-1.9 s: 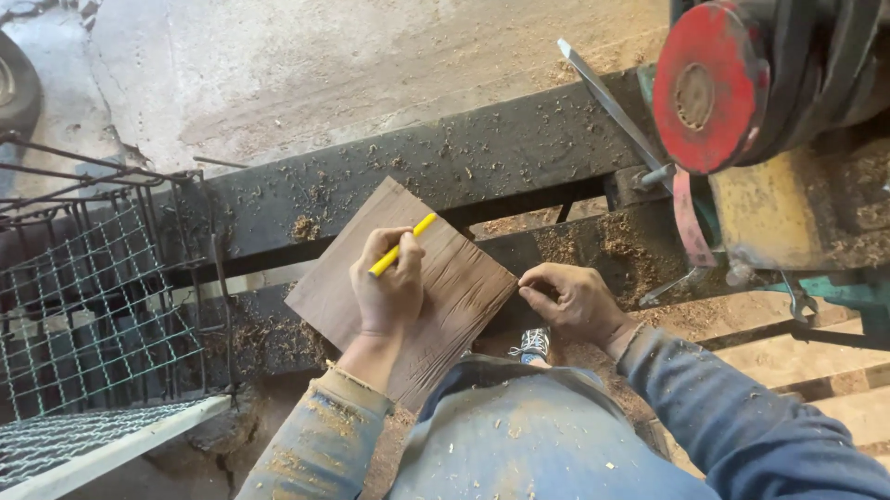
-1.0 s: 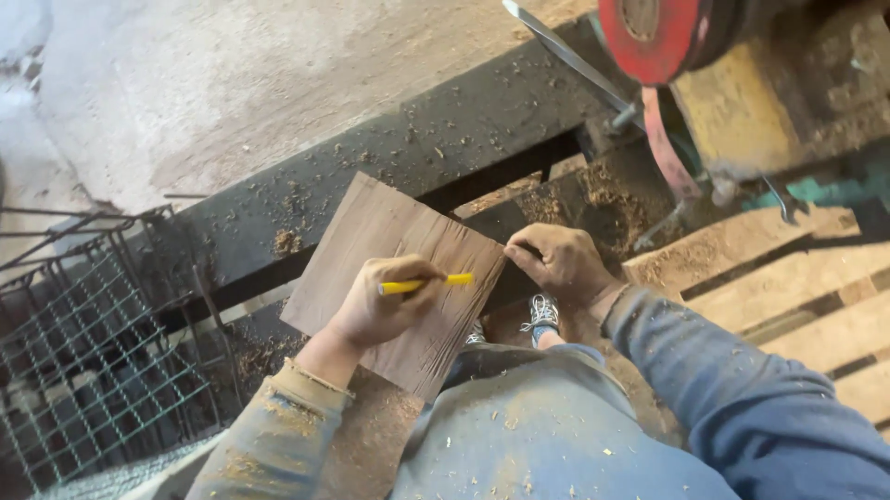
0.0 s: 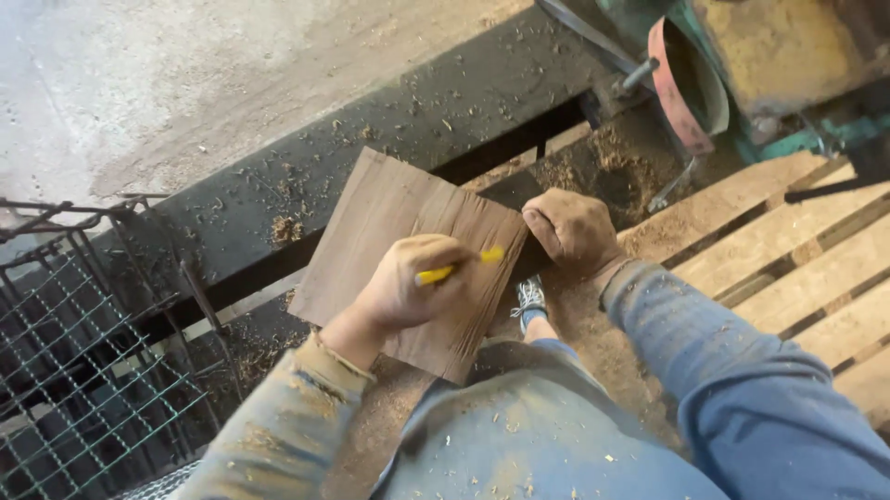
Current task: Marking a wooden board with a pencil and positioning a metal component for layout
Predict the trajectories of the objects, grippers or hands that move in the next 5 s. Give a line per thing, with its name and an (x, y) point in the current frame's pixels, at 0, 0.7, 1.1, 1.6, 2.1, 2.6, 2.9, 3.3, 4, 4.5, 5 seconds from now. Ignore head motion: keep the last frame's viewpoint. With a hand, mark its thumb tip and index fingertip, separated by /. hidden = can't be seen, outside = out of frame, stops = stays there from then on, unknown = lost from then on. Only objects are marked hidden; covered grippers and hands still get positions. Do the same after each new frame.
square wooden board with metal flange: (410, 264) (426, 280) stops
yellow pencil: (458, 267) (319, 321) (452, 285) (488, 273) (486, 274) (488, 268) (488, 263) (484, 258) (476, 249) (471, 242) (463, 241)
left hand: (465, 272)/(470, 255) (330, 317)/(318, 294) (465, 280)/(471, 271) (502, 268)/(504, 269) (497, 273)/(502, 273) (497, 268)/(502, 270) (498, 261)/(503, 263) (495, 256)/(498, 257) (484, 247)/(490, 246) (476, 241)/(483, 232) (471, 235)/(478, 231)
right hand: (526, 212)/(524, 211) (517, 193)/(519, 196) (522, 196)/(522, 197) (524, 194)/(525, 194) (521, 194)/(524, 194) (523, 193)/(524, 197) (523, 194)/(525, 197) (525, 195)/(525, 197) (523, 198)/(524, 195) (525, 201)/(524, 196) (526, 205)/(526, 198)

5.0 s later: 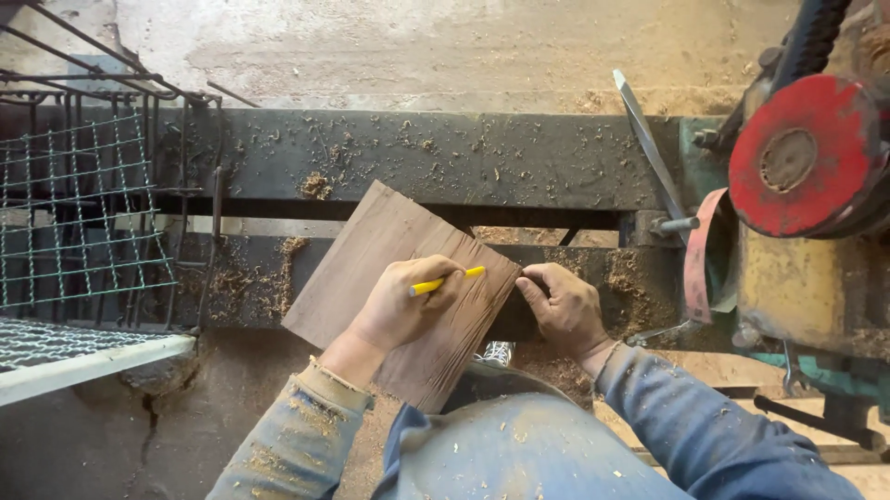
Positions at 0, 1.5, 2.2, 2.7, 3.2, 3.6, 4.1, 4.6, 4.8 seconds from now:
yellow pencil: (446, 281) (439, 265) (435, 260) (426, 255) (416, 250) (434, 263) (440, 270) (447, 287) (449, 295)
left hand: (455, 280)/(463, 279) (446, 262)/(453, 262) (440, 254)/(450, 252) (432, 249)/(441, 246) (423, 243)/(430, 241) (443, 255)/(451, 254) (450, 265)/(458, 265) (455, 285)/(460, 287) (456, 292)/(458, 293)

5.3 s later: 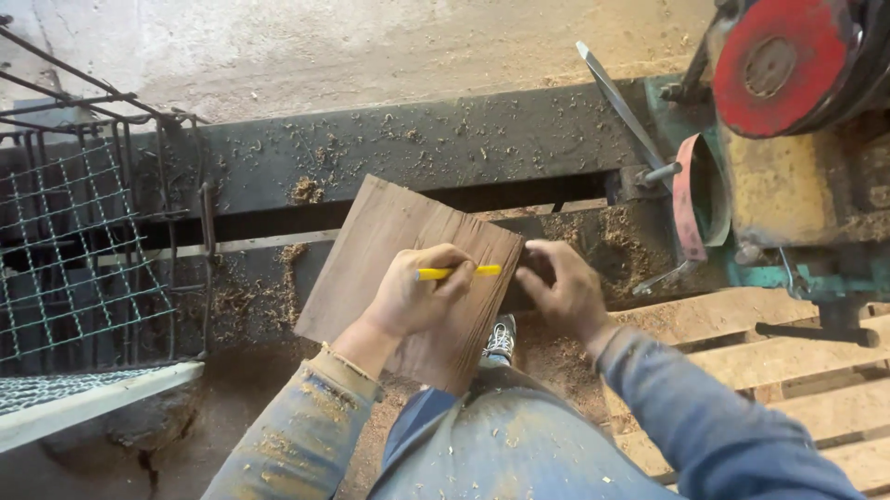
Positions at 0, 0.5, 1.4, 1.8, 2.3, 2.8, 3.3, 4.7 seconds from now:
square wooden board with metal flange: (412, 283) (412, 286) (421, 241) (418, 238) (419, 251) stops
yellow pencil: (458, 272) (455, 263) (436, 185) (340, 170) (301, 258) (449, 231) (473, 252) (473, 243)
left hand: (471, 267)/(471, 270) (468, 260)/(475, 263) (449, 187)/(458, 173) (355, 182)/(356, 173) (323, 265)/(316, 239) (472, 236)/(472, 239) (489, 259)/(477, 257) (482, 244)/(483, 243)
right hand: (513, 276)/(525, 250) (446, 415)/(444, 367) (492, 328)/(507, 288) (501, 315)/(510, 274) (524, 241)/(531, 217) stops

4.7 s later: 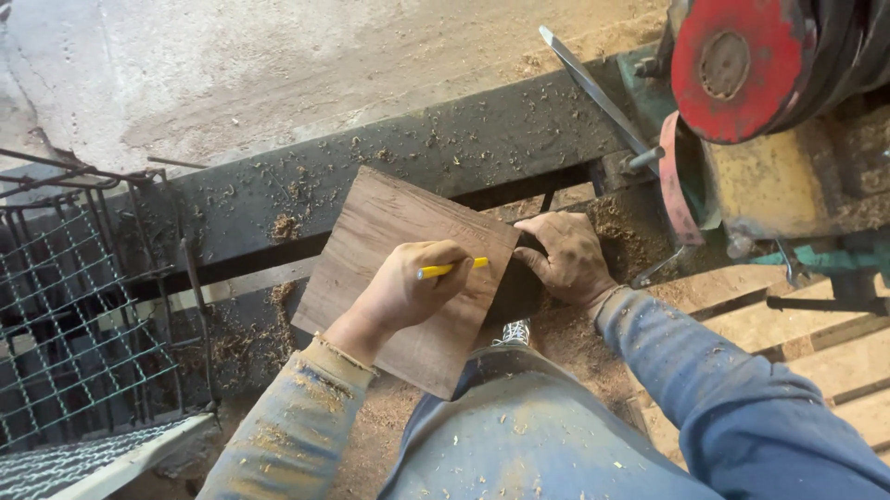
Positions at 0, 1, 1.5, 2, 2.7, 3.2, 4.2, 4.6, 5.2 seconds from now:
yellow pencil: (453, 268) (444, 249) (438, 241) (429, 233) (412, 220) (403, 220) (438, 235) (450, 372) (309, 438)
left hand: (463, 268)/(464, 267) (455, 245)/(456, 248) (447, 233)/(452, 234) (437, 225)/(442, 225) (418, 208)/(425, 205) (407, 205)/(413, 202) (451, 232)/(455, 219) (472, 368)/(470, 353) (321, 427)/(331, 422)

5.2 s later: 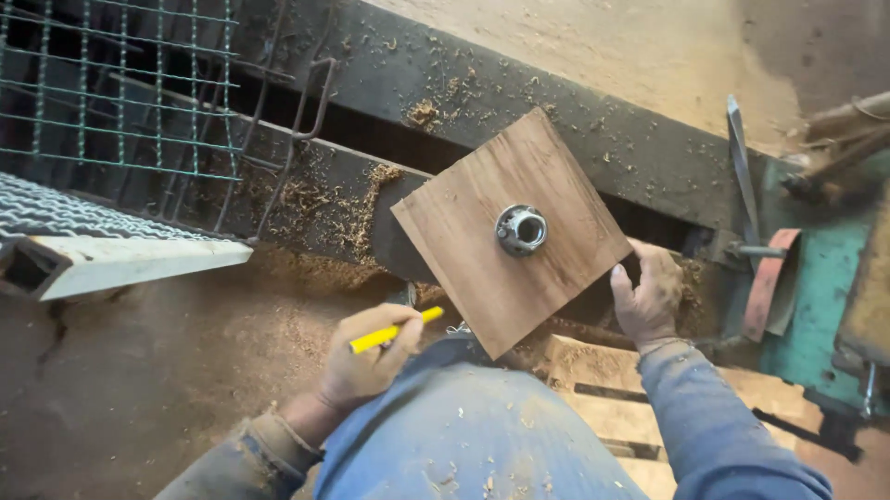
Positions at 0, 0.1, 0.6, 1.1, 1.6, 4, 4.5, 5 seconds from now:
square wooden board with metal flange: (512, 232) (512, 232) (510, 235) (528, 279) (537, 297) hidden outside outside
yellow pencil: (396, 329) (379, 322) (360, 339) (355, 353) (362, 360) (323, 198) stops
left hand: (418, 325)/(423, 325) (399, 316)/(406, 312) (377, 340)/(384, 334) (371, 357)/(381, 353) (387, 371)/(391, 365) (409, 409)/(395, 377) outside outside
right hand: (618, 267)/(628, 241) (618, 268)/(632, 244) (513, 351)/(512, 366) (545, 372)/(524, 369) (580, 362)/(556, 351) unknown

